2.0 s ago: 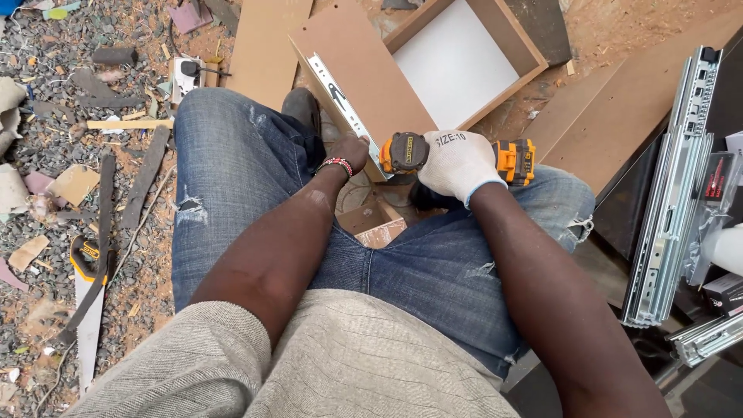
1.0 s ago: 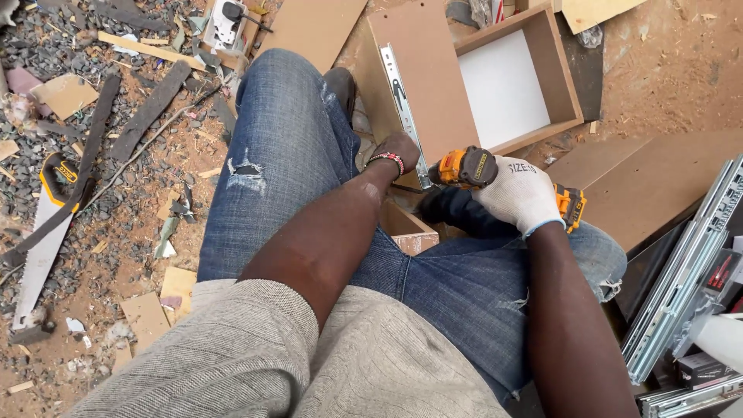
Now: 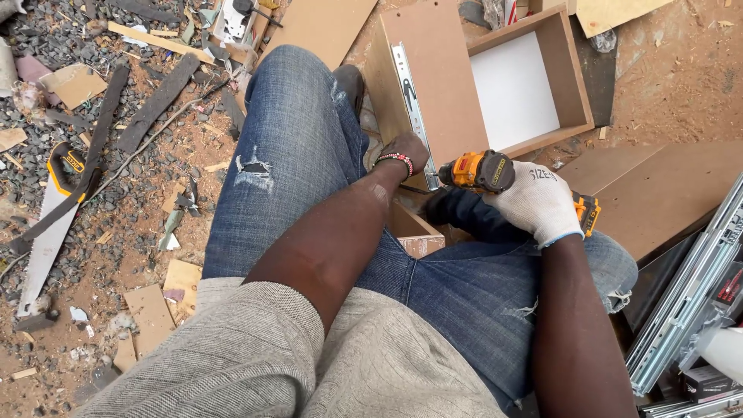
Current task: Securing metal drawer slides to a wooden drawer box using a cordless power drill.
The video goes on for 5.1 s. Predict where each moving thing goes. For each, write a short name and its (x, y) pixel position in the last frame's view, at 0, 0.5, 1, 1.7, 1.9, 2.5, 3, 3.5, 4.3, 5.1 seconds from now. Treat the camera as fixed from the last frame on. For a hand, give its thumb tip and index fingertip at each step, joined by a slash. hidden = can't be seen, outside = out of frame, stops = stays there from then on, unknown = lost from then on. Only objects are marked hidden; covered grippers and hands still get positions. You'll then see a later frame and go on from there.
orange cordless drill: (488, 172) (492, 166) (492, 166) (489, 167) (492, 167) (500, 163) (514, 157) (516, 155) (501, 159) (496, 161)
left hand: (418, 148)/(414, 154) (417, 151)/(414, 155) (417, 151)/(414, 154) (418, 150)/(416, 154) (418, 149)/(416, 153) (424, 132)/(409, 138) (421, 138)/(435, 148) (432, 143)/(436, 151) (422, 146)/(404, 145) (420, 144)/(410, 148)
right hand: (482, 192)/(502, 191) (485, 187)/(507, 187) (483, 187)/(506, 188) (480, 186)/(502, 188) (482, 187)/(503, 188) (492, 182)/(511, 184) (500, 179)/(516, 178) (494, 178)/(514, 175) (489, 178)/(510, 178) (483, 179)/(507, 180)

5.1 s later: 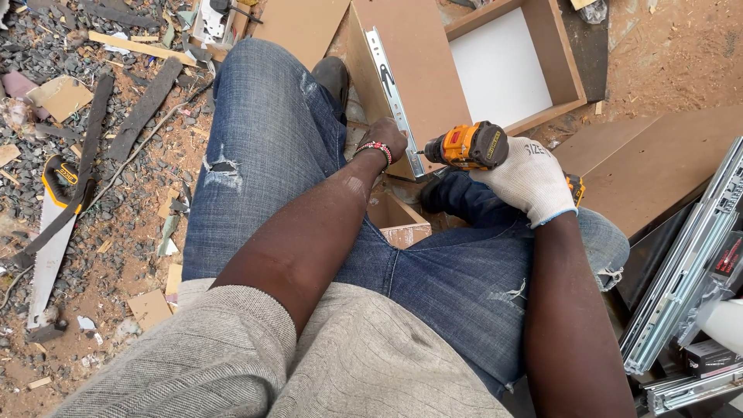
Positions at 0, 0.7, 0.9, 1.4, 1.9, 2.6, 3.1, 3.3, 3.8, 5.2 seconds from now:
orange cordless drill: (477, 146) (470, 149) (466, 151) (470, 150) (467, 152) (466, 153) (467, 154) (466, 155) stops
right hand: (465, 166)/(490, 165) (465, 167)/(488, 170) (461, 170)/(485, 172) (468, 170)/(487, 173) (466, 176)/(484, 175) (467, 176)/(486, 174) (472, 179)/(485, 175) (474, 177)/(485, 177) (468, 180)/(480, 179) (467, 182)/(483, 181)

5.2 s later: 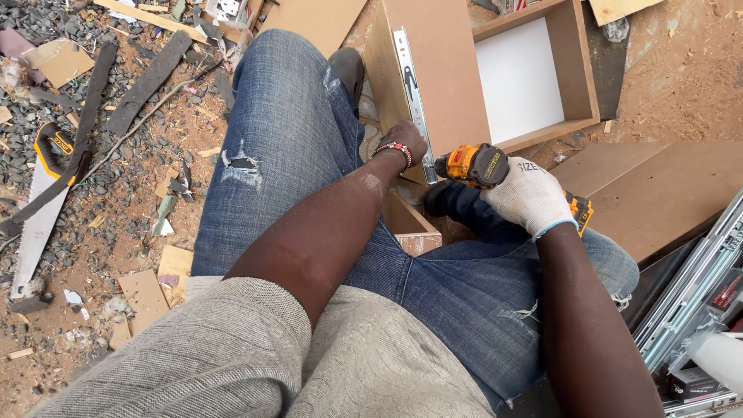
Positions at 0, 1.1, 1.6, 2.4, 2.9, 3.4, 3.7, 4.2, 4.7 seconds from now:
orange cordless drill: (481, 165) (475, 166) (476, 169) (511, 140) (541, 128) (519, 92) (508, 91) (511, 95) (510, 73)
left hand: (420, 139)/(413, 144) (420, 142)/(412, 145) (422, 142)/(412, 146) (412, 106)/(428, 91) (420, 76)/(437, 72) (417, 12)/(430, 41) (416, 8)/(425, 43) (422, 3)/(423, 49) (411, 82)/(397, 91)
right hand: (483, 190)/(498, 190) (482, 187)/(496, 189) (484, 188)/(494, 189) (499, 164)/(511, 161) (502, 150)/(519, 134) (479, 112)/(492, 103) (477, 110)/(489, 98) (478, 113)/(497, 95) (480, 90)/(491, 105)

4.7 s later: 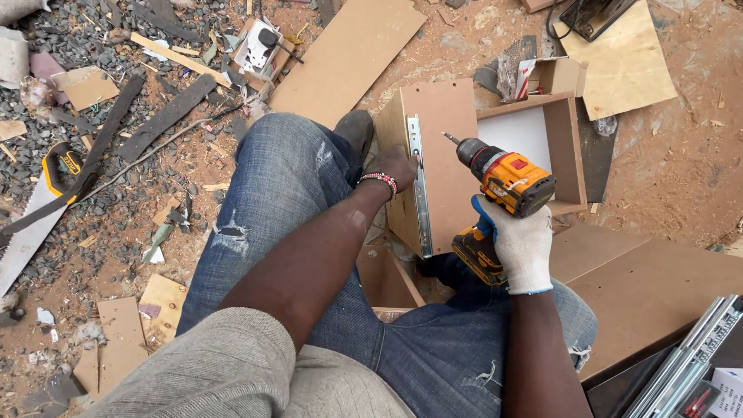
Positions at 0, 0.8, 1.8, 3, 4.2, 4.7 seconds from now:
orange cordless drill: (509, 188) (489, 169) (499, 169) (496, 170) (469, 130) (467, 128)
left hand: (417, 157)/(402, 160) (414, 155)/(409, 163) (418, 122)/(431, 135) (419, 102)/(427, 138) (412, 146)/(409, 155) (414, 146)/(410, 154)
right hand: (478, 198)/(488, 213) (455, 173)/(464, 196) (466, 176)/(477, 196) (456, 172)/(471, 200) (450, 149)/(461, 163) (447, 148)/(459, 162)

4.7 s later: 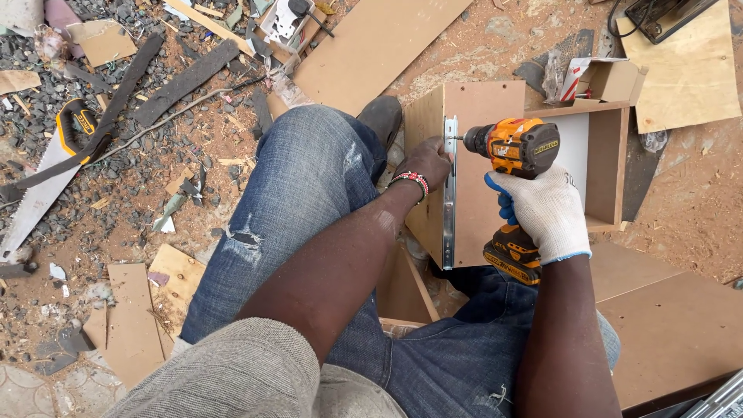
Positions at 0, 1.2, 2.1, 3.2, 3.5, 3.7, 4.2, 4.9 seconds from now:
orange cordless drill: (519, 153) (551, 184) (562, 211) (586, 218) (581, 217) stops
left hand: (450, 156)/(445, 165) (460, 124)/(472, 144) (452, 114)/(467, 130) (484, 140)/(491, 140) (490, 134)/(484, 131) (494, 130)/(494, 137) (491, 127)/(506, 130) (489, 126)/(506, 129)
right hand: (493, 172)/(504, 189) (507, 194)/(520, 222) (518, 220)/(528, 243) (543, 223)/(551, 224) (537, 224)/(545, 230) (532, 223)/(541, 231) (533, 218)/(540, 231) (535, 216)/(544, 226)

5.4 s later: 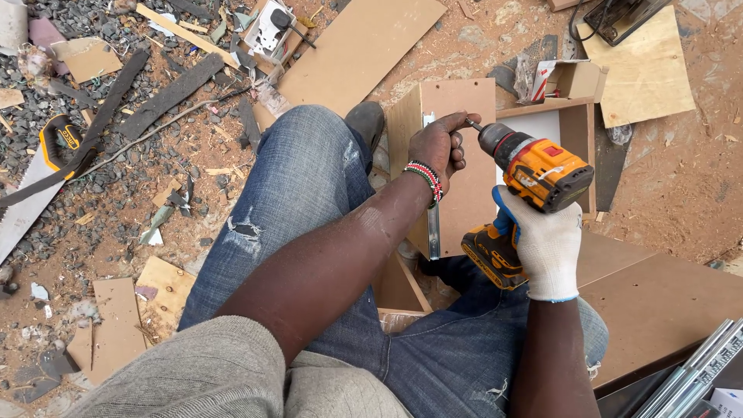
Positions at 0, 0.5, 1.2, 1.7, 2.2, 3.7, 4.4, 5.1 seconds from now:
orange cordless drill: (539, 178) (512, 180) (515, 162) (495, 155) (493, 157) (484, 132) (485, 135) (482, 138)
small metal screw: (470, 122) (463, 126) (451, 131) (434, 137) stops
left hand: (462, 114)/(474, 119) (458, 117)/(463, 127) (428, 155)/(421, 163) (433, 150)/(426, 157) stops
right hand: (503, 184)/(511, 200) (492, 190)/(508, 193) (481, 172)/(493, 195) (472, 170)/(481, 187) (470, 169)/(480, 187) (467, 167)/(482, 172) (473, 168)/(484, 180) (469, 166)/(481, 179)

